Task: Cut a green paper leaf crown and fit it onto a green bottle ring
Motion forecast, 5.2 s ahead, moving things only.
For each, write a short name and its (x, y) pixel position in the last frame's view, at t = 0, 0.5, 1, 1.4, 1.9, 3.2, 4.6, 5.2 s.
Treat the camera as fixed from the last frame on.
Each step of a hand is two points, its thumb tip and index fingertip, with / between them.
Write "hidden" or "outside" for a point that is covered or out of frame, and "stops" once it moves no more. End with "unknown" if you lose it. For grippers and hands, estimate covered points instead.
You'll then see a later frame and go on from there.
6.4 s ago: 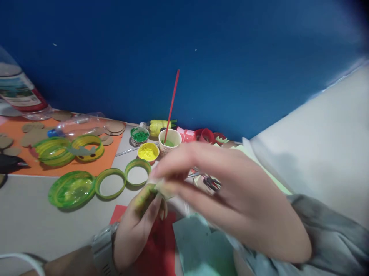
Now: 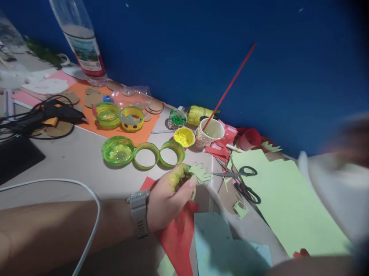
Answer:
light green paper leaf crown: (200, 172) (201, 175) (200, 176) (199, 175) (234, 136) (184, 132) stops
left hand: (193, 177)/(193, 187) (195, 180)/(195, 189) (196, 183)/(195, 192) (193, 181)/(194, 191) (194, 183)/(198, 187) (196, 189)/(197, 190) stops

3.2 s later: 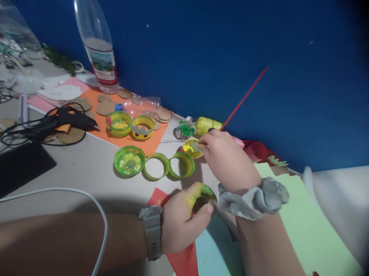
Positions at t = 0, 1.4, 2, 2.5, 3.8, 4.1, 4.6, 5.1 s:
right hand: (204, 142)/(201, 151) (201, 145)/(198, 147) (201, 145)/(198, 148) (201, 146)/(197, 148) (205, 146)/(197, 146) (210, 141)/(205, 146) stops

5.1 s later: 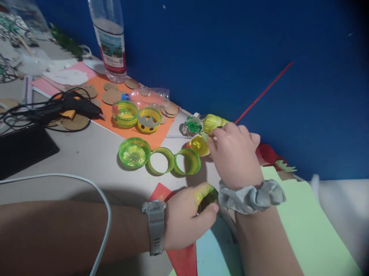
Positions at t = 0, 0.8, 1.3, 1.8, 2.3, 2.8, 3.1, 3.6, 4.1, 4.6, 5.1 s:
light green paper leaf crown: (206, 137) (203, 135) (203, 135) (203, 137) (230, 130) (366, 116) (353, 128) hidden hidden hidden hidden
green painted bottle bottom: (134, 153) (134, 153) (134, 153) (134, 153) (134, 153) (134, 153) (134, 153) (134, 153) (132, 156) (123, 151) (256, 214)
thin green paper offcut: hidden hidden hidden hidden (215, 197) (220, 210) (185, 208) stops
left hand: (213, 206)/(211, 208) (213, 206)/(209, 210) (213, 205)/(210, 210) (212, 207)/(213, 209) (214, 203)/(214, 211) (221, 223)/(220, 226) outside (144, 203)/(144, 184) (142, 169)/(123, 130) (134, 163)/(108, 119) unknown
right hand: (215, 137)/(213, 141) (212, 135)/(211, 138) (210, 134)/(210, 138) (211, 136)/(209, 139) (238, 125)/(230, 132) (354, 114)/(305, 131) unknown

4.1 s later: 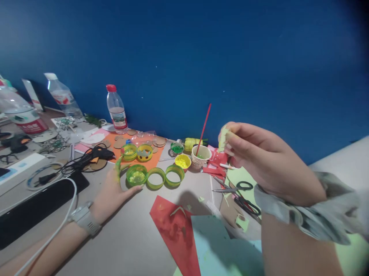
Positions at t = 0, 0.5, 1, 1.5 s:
light green paper leaf crown: (223, 140) (218, 139) (220, 157) (268, 152)
green painted bottle bottom: (137, 176) (130, 173) (193, 180) (232, 160)
left hand: (143, 182)/(129, 161) (137, 177)/(121, 156) (193, 180)/(183, 143) (240, 159)/(229, 122)
right hand: (227, 134)/(223, 144) (223, 134)/(221, 145) (232, 149)/(224, 157) (294, 146)/(281, 161)

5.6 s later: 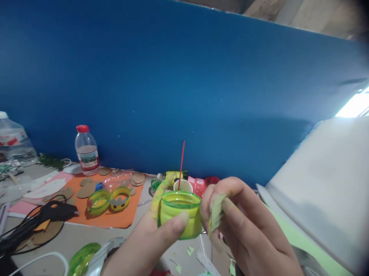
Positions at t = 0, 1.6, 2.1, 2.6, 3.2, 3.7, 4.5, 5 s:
light green paper leaf crown: (216, 212) (217, 212) (195, 215) (192, 215) (191, 216) (187, 212) (184, 203) (183, 196)
green bottle ring: (180, 214) (163, 202) (168, 211) (169, 218) (167, 220) (167, 218) (166, 214) (166, 209)
left hand: (187, 207)/(187, 177) (172, 225)/(168, 166) (178, 241)/(181, 176) (181, 253)/(185, 189) (183, 253)/(189, 199) (186, 225)/(189, 203) (172, 193)/(183, 192) (168, 188)/(180, 193)
right hand: (224, 191)/(214, 205) (217, 201)/(212, 203) (199, 209)/(198, 217) (199, 211)/(197, 220) (199, 213)/(200, 225) (198, 212)/(198, 227) (192, 212)/(187, 208) (189, 210)/(190, 215)

